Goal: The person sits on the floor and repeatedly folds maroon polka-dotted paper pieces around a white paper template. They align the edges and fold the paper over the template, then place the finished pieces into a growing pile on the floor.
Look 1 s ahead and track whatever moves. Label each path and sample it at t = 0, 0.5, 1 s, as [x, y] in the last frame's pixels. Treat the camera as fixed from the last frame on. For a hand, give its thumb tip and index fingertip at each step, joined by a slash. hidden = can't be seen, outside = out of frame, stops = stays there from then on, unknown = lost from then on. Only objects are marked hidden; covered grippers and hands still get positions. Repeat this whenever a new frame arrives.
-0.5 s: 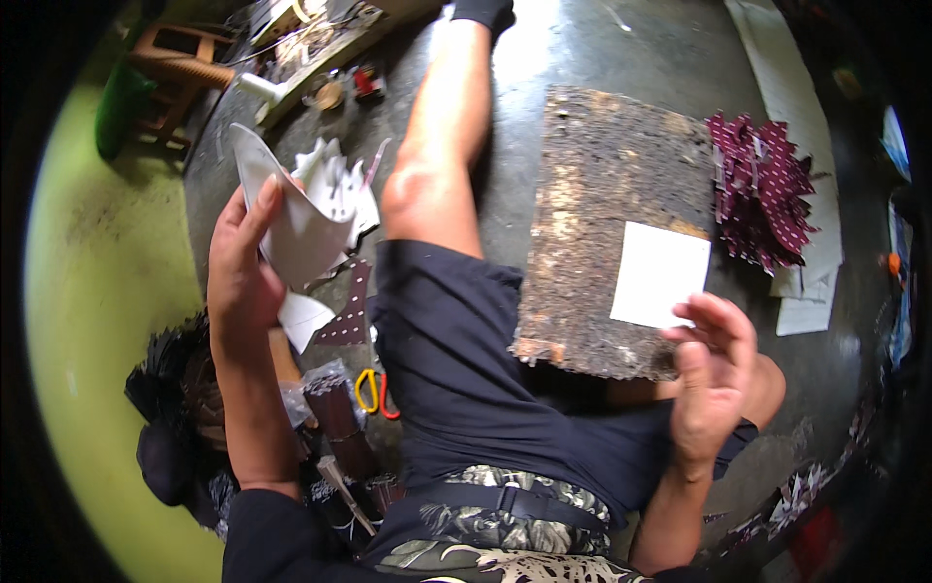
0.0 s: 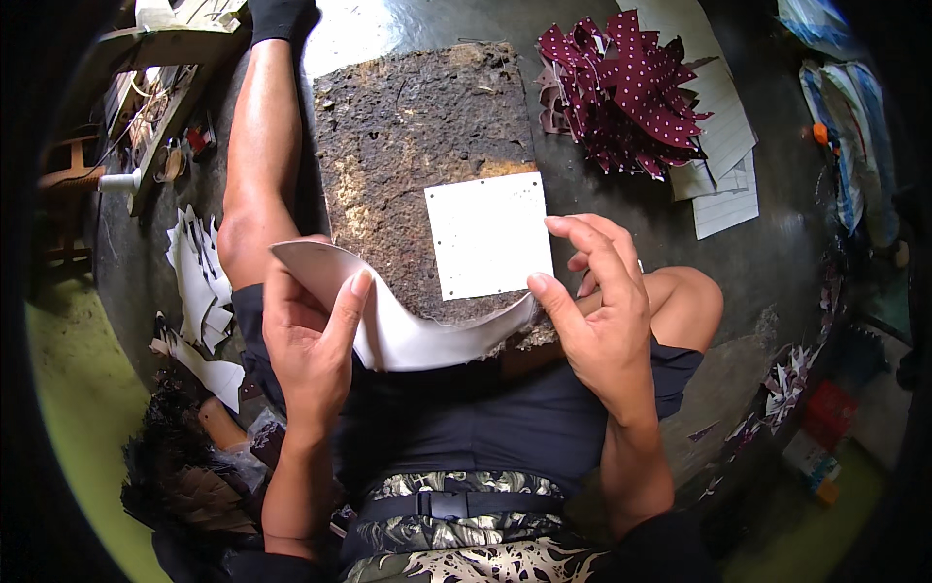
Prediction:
white-backed curved paper piece: [400, 328] [376, 283] [379, 272]
left hand: [358, 276]/[323, 243] [506, 287]/[509, 221] [520, 267]/[528, 241]
right hand: [528, 283]/[555, 216] [536, 268]/[546, 232] [546, 247]/[541, 232]

